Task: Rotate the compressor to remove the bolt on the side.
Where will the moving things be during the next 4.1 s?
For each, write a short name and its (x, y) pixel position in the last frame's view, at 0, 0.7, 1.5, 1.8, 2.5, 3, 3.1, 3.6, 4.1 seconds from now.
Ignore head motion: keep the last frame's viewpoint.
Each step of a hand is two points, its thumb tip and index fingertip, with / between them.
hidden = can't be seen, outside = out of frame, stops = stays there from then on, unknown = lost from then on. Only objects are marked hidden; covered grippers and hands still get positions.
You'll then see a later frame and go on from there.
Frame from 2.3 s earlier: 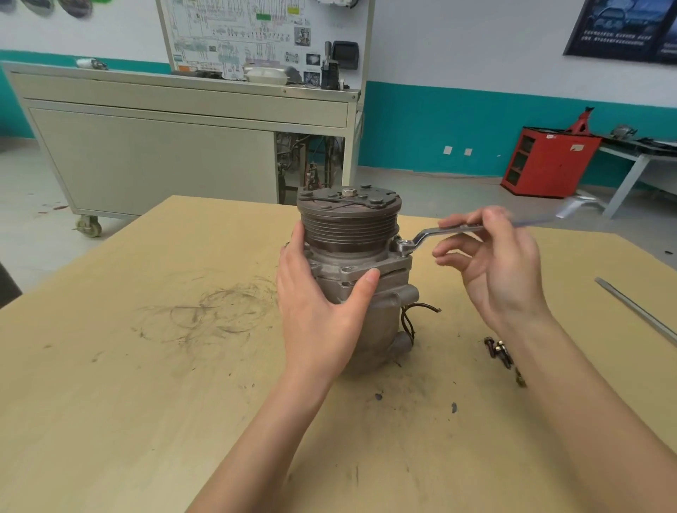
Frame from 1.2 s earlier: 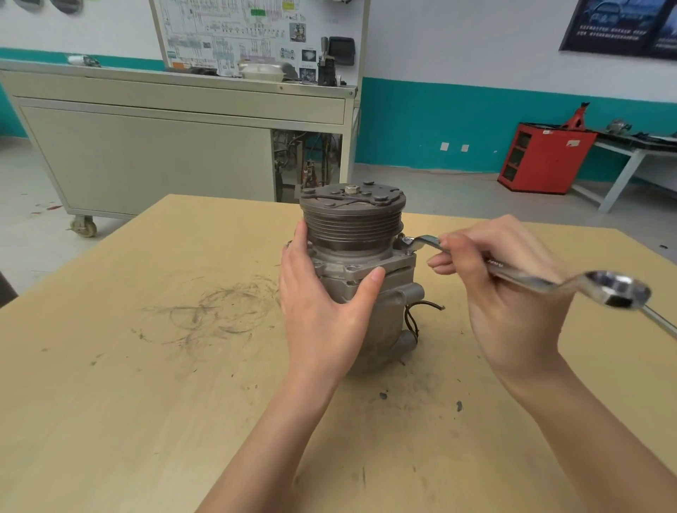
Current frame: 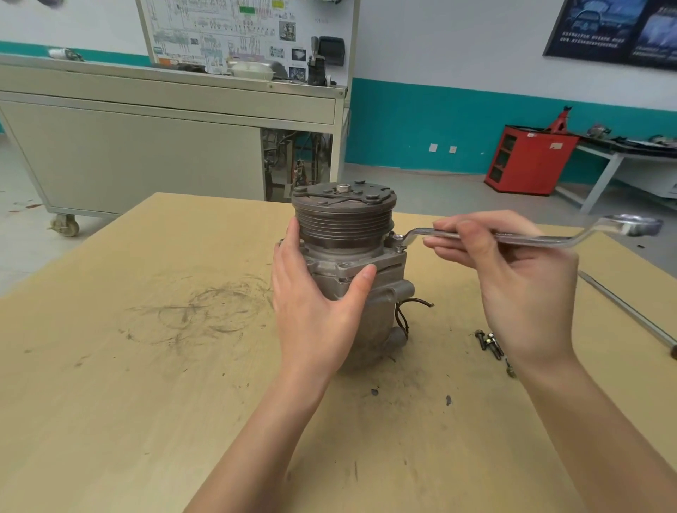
silver offset ring wrench: (508, 238) (410, 205) (506, 264) (439, 205) (521, 185) (494, 276) (506, 260) (425, 190) (514, 237)
left hand: (369, 264)/(294, 214) (371, 264)/(296, 213) (368, 265)/(295, 214) (373, 264)/(297, 212) (348, 265)/(284, 217) stops
right hand: (459, 215)/(444, 221) (398, 181)/(387, 180) (463, 239)/(456, 237) (434, 197)/(434, 192) (485, 170)/(462, 184) (437, 252)/(424, 245) (452, 241)/(432, 240) (423, 168)/(414, 181) (465, 221)/(447, 214)

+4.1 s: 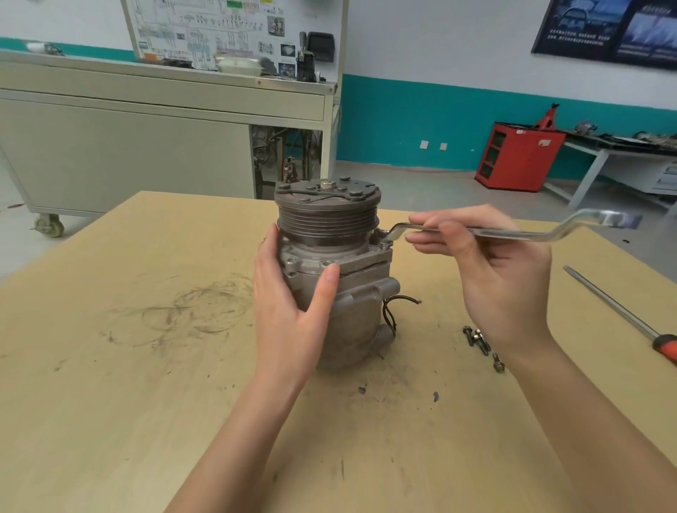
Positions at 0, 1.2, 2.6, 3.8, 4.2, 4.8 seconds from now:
silver offset ring wrench: (495, 233) (493, 234) (496, 178) (498, 212) (489, 253) (494, 218)
right hand: (446, 217)/(429, 210) (441, 207)/(427, 209) (475, 140)/(434, 184) (463, 196)/(435, 212) (449, 232)/(431, 229) (459, 215)/(440, 226)

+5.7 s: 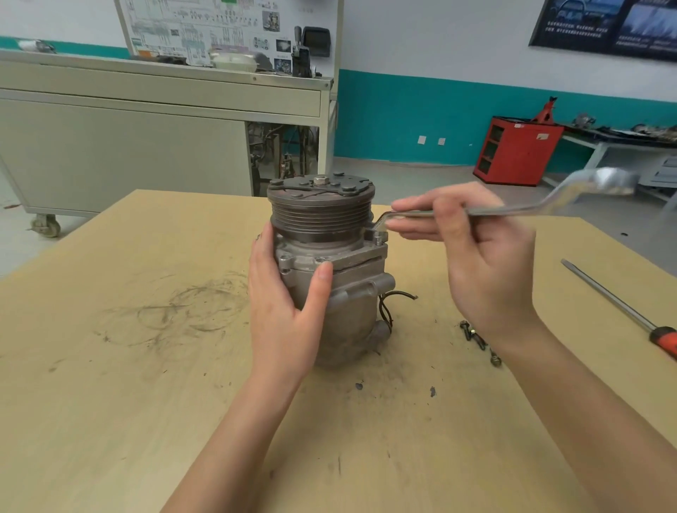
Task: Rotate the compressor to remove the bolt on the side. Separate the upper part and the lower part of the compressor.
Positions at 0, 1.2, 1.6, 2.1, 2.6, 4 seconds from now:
silver offset ring wrench: (487, 212) (398, 184) (421, 203) (495, 150) (515, 317) hidden
grey compressor lower housing: (335, 312) (335, 311) (336, 312) (335, 313) (335, 312) (341, 335)
small metal bolt: (380, 236) (380, 236) (380, 236) (437, 178) (491, 328) hidden
left hand: (322, 261)/(275, 216) (322, 261)/(275, 214) (323, 260)/(275, 216) (323, 263)/(275, 217) (323, 262)/(275, 215) (324, 230)/(241, 154)
right hand: (441, 190)/(413, 201) (395, 163)/(391, 172) (385, 199)/(390, 216) (437, 151)/(445, 174) (485, 325)/(508, 336) (402, 213)/(414, 156)

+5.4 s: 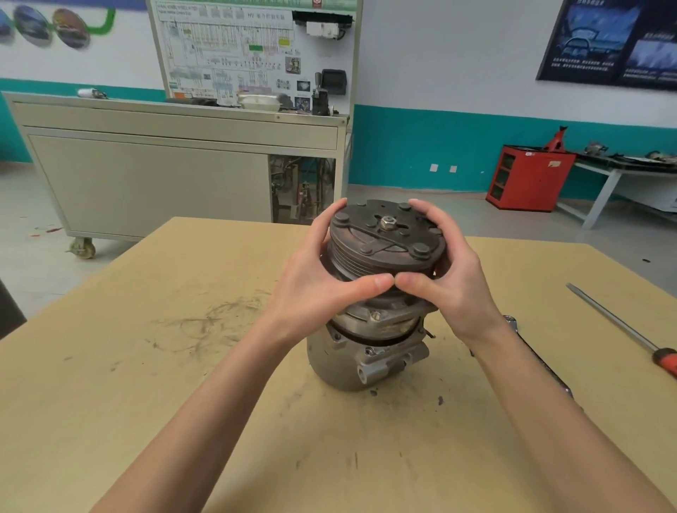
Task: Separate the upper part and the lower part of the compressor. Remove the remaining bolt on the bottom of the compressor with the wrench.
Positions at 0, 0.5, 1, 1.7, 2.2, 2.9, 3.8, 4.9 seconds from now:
compressor upper part with dark pulley: (383, 262) (394, 260) (408, 237) (180, 227) (177, 294) stops
grey compressor lower housing: (358, 354) (358, 354) (358, 354) (358, 354) (358, 354) (358, 354) (376, 344) (364, 359)
left hand: (390, 282)/(349, 197) (404, 279)/(360, 188) (418, 246)/(366, 154) (160, 203)/(116, 156) (167, 287)/(127, 244) (125, 268)/(111, 250) (320, 308)/(392, 338) (372, 419)/(329, 309)
right hand: (389, 277)/(407, 203) (405, 272)/(421, 195) (423, 241)/(438, 163) (169, 204)/(171, 123) (166, 290)/(171, 217) (310, 194)/(330, 197) (412, 299)/(401, 277) (405, 386)/(393, 343)

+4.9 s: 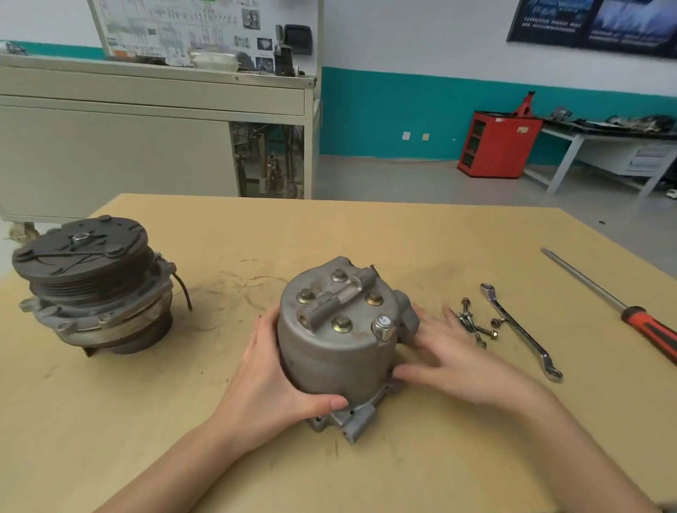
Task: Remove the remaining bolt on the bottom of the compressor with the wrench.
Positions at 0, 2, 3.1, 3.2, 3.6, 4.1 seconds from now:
silver offset ring wrench: (521, 332) hidden hidden hidden (481, 304) (487, 309)
grey compressor lower housing: (341, 344) hidden hidden hidden (346, 316) (344, 314)

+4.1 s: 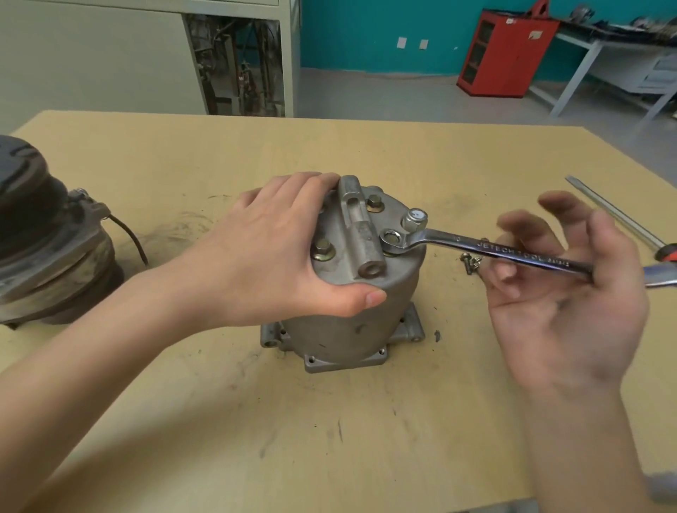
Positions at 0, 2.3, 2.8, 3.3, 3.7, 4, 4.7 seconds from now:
silver offset ring wrench: (540, 260) (509, 329) (526, 316) (538, 306) (543, 290) (523, 220) (330, 170)
left hand: (384, 297)/(350, 175) (433, 282)/(323, 210) (437, 281)/(323, 211) (434, 284)/(323, 212) (428, 277)/(316, 215) (413, 278)/(319, 206) (401, 286)/(320, 206)
right hand: (572, 213)/(535, 223) (452, 289)/(439, 316) unknown

